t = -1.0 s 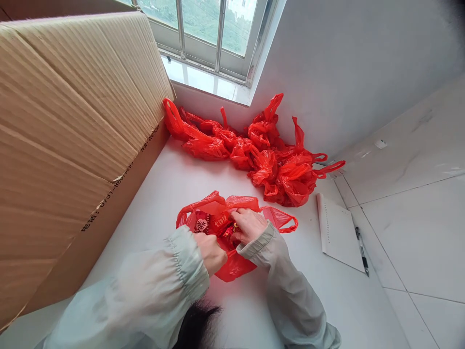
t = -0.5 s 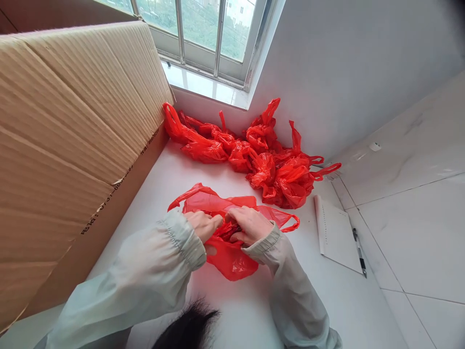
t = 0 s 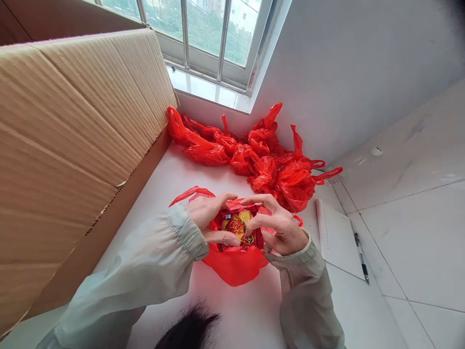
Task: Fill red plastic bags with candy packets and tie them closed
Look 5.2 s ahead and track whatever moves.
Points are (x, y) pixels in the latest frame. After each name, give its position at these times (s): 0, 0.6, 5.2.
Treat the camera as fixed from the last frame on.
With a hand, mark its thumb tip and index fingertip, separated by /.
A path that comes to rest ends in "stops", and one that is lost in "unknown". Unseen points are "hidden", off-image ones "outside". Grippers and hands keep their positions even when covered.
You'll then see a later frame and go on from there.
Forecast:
red and yellow candy packet: (238, 227) (242, 221) (233, 252)
right hand: (260, 225)/(247, 236) (251, 216)/(250, 212) (311, 283)/(330, 257)

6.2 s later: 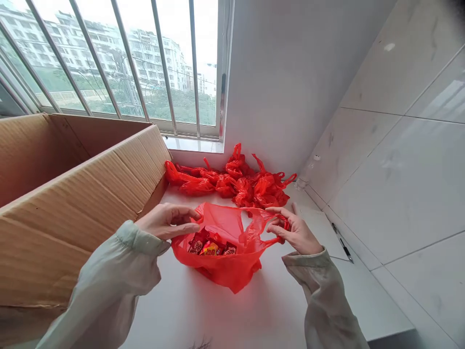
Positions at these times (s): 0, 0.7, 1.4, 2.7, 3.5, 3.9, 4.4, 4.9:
red plastic bag: (222, 250) (230, 241) (219, 232) (220, 222) (213, 223) (223, 229) (221, 230) (222, 248)
right hand: (269, 225)/(267, 212) (270, 200)/(270, 193) (275, 217)/(271, 212) (225, 201)/(230, 204) (226, 200)/(219, 196) (224, 204)/(214, 206) (229, 210)/(221, 214) (255, 228)/(253, 234)

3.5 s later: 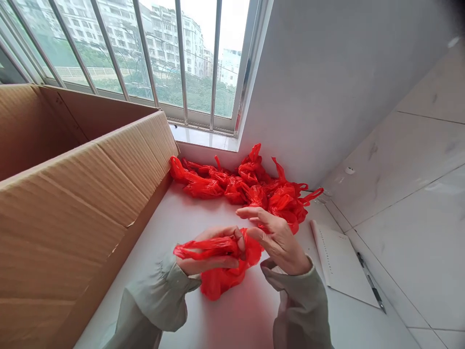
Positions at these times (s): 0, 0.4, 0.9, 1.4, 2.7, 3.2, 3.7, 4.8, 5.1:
red plastic bag: (227, 267) (237, 266) (234, 266) (229, 273) (206, 268) (173, 217) hidden hidden hidden
red plastic bag: (256, 198) (256, 198) (256, 198) (256, 198) (256, 198) hidden hidden (257, 203) (251, 207)
left hand: (242, 268)/(239, 255) (236, 233)/(236, 244) (233, 243)/(229, 245) (197, 270)/(194, 281) (190, 286)/(190, 278) (171, 250)/(182, 258) (199, 262)/(189, 263) (190, 246)/(191, 251) (202, 243)/(199, 238)
right hand: (246, 230)/(235, 219) (239, 226)/(225, 224) (243, 231)/(232, 235) (270, 249)/(265, 255) unknown

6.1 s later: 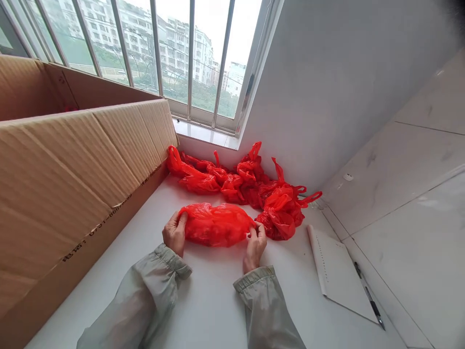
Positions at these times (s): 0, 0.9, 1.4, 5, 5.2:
red plastic bag: (216, 225) (220, 234) (223, 236) (220, 236) (219, 233)
left hand: (188, 214)/(190, 217) (183, 217)/(185, 220) (196, 225)/(195, 226) unknown
right hand: (251, 227)/(249, 226) (258, 231)/(260, 226) (247, 231)/(250, 226) (232, 227)/(224, 226) (230, 223)/(226, 225)

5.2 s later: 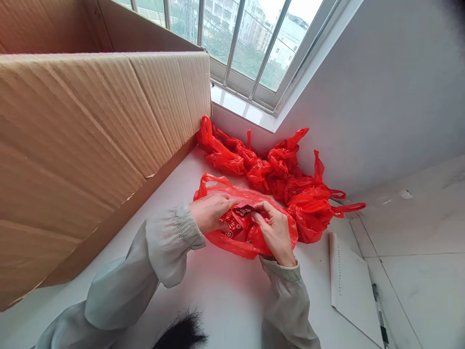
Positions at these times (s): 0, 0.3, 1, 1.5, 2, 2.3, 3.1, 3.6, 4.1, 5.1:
red candy packet with white flowers: (232, 225) (232, 225) (232, 225) (232, 225) (232, 225) (232, 225) (234, 223) (239, 212) (243, 218) (251, 219)
right hand: (255, 213)/(250, 213) (254, 212)/(250, 211) (244, 217)/(241, 215) (243, 218)/(242, 215) (247, 213)/(246, 212) (247, 213)/(245, 215) (248, 226)/(246, 223) (249, 225)/(243, 220) (245, 222)/(241, 210) (258, 213)/(259, 221)

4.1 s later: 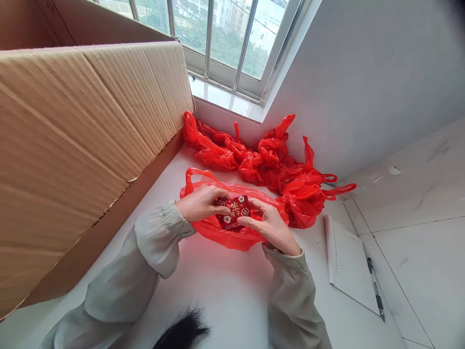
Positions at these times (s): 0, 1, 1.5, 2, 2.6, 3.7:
red candy packet with white flowers: (233, 212) (241, 213) (240, 209) (241, 211) (242, 214) (203, 224)
left hand: (234, 211)/(227, 211) (240, 208)/(235, 212) (243, 194)/(233, 203) (234, 216)/(227, 214) (221, 185)/(221, 183) (208, 205)/(213, 205)
right hand: (237, 217)/(233, 205) (249, 206)/(251, 214) (252, 201)/(250, 202) (270, 194)/(269, 202) (247, 214)/(248, 214) (227, 228)/(222, 212)

